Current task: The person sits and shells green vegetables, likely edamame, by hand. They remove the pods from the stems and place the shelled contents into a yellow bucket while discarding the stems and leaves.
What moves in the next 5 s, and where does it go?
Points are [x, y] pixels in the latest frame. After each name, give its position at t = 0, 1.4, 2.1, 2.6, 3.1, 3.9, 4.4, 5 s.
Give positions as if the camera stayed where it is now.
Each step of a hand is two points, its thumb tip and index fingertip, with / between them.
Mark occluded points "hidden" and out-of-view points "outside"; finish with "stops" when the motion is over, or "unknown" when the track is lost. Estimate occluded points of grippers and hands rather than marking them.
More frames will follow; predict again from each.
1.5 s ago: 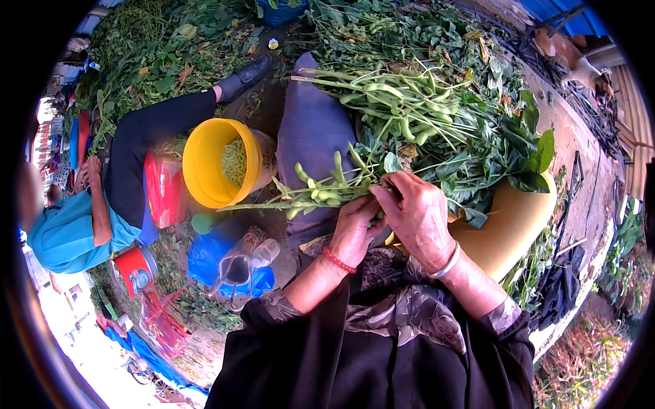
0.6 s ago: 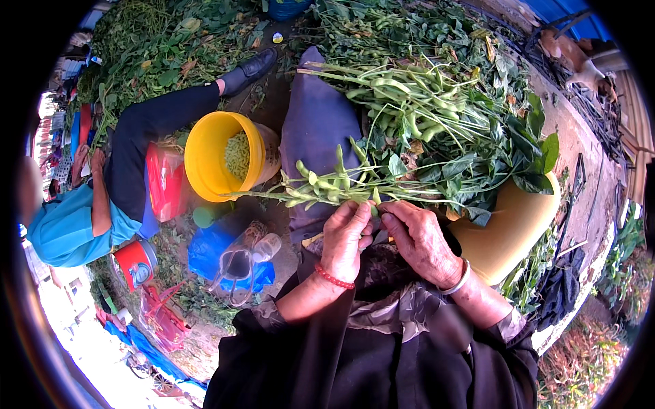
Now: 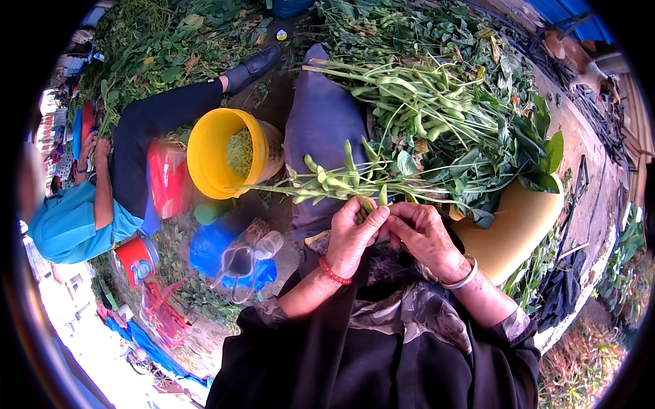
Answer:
leafy edamame stalk with pods: [370, 185] [366, 186] [370, 187] [367, 187] [337, 184] [372, 185] [369, 183] [363, 175]
left hand: [380, 208]/[379, 213] [363, 205]/[372, 206] [366, 204]/[373, 207] [370, 209]/[377, 212] [354, 218]/[368, 207] [373, 200]/[381, 204] [383, 205]/[385, 210] [374, 195]/[385, 194]
right hand: [390, 219]/[383, 225] [386, 227]/[380, 210] [387, 224]/[378, 218] [387, 222]/[380, 226] [351, 177]/[351, 164] [396, 226]/[387, 211] [396, 218]/[387, 214] [396, 216]/[392, 207]

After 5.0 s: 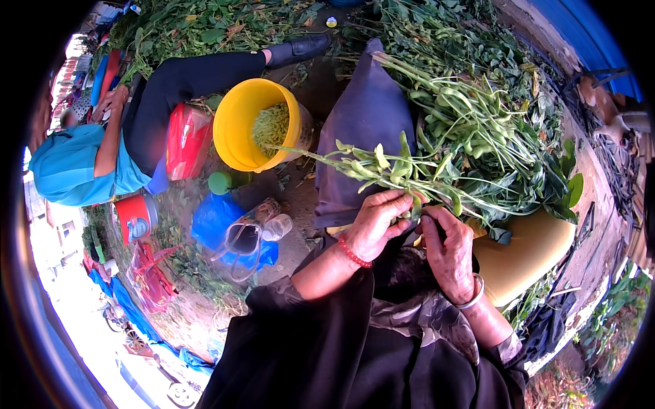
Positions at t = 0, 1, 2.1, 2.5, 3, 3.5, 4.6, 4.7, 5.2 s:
leafy edamame stalk with pods: [403, 176] [397, 173] [402, 183] [404, 183] [406, 182] [417, 171] [412, 183] stops
left hand: [410, 198]/[420, 199] [408, 206]/[418, 202] [386, 197]/[394, 200] [391, 197]/[397, 201] [392, 197]/[397, 205] [386, 200]/[390, 191] [392, 194]/[397, 198] [394, 195]/[398, 201] [390, 195]/[400, 195]
right hand: [427, 222]/[425, 213] [407, 193]/[410, 183] [402, 218]/[406, 207] [407, 224]/[401, 213] [407, 219]/[398, 220] [367, 190]/[365, 176] [409, 219]/[400, 209] [408, 218]/[400, 209] [417, 199]/[414, 196]

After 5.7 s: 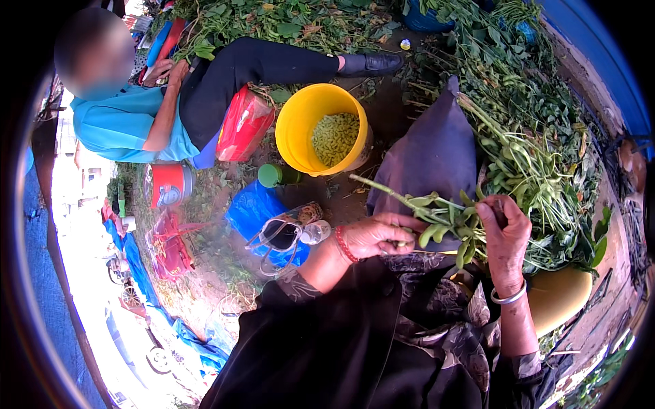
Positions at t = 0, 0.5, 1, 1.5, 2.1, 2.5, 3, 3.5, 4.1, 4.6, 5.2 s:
leafy edamame stalk with pods: [463, 221] [469, 210] [462, 216] [469, 231] [476, 229] [490, 219] [481, 195] [471, 215] [474, 224] [474, 225] [465, 225]
left hand: [407, 228]/[424, 225] [296, 114]/[306, 113] [325, 96]/[335, 101] [443, 246]/[448, 247] [454, 240]/[455, 238] [470, 243]/[466, 236] [438, 193]/[438, 188] [448, 256]/[450, 259] [469, 240]/[469, 244] [468, 242]/[466, 253] [449, 258]/[458, 263]
right hand: [481, 206]/[486, 204] [475, 227]/[478, 224] [462, 237]/[465, 236] [459, 254]/[464, 253] [464, 268]/[461, 257] [472, 248]/[459, 250] [506, 208]/[516, 198] [481, 247]/[486, 237] [475, 267]/[481, 256] [472, 271]/[461, 274] [507, 257]/[503, 253]

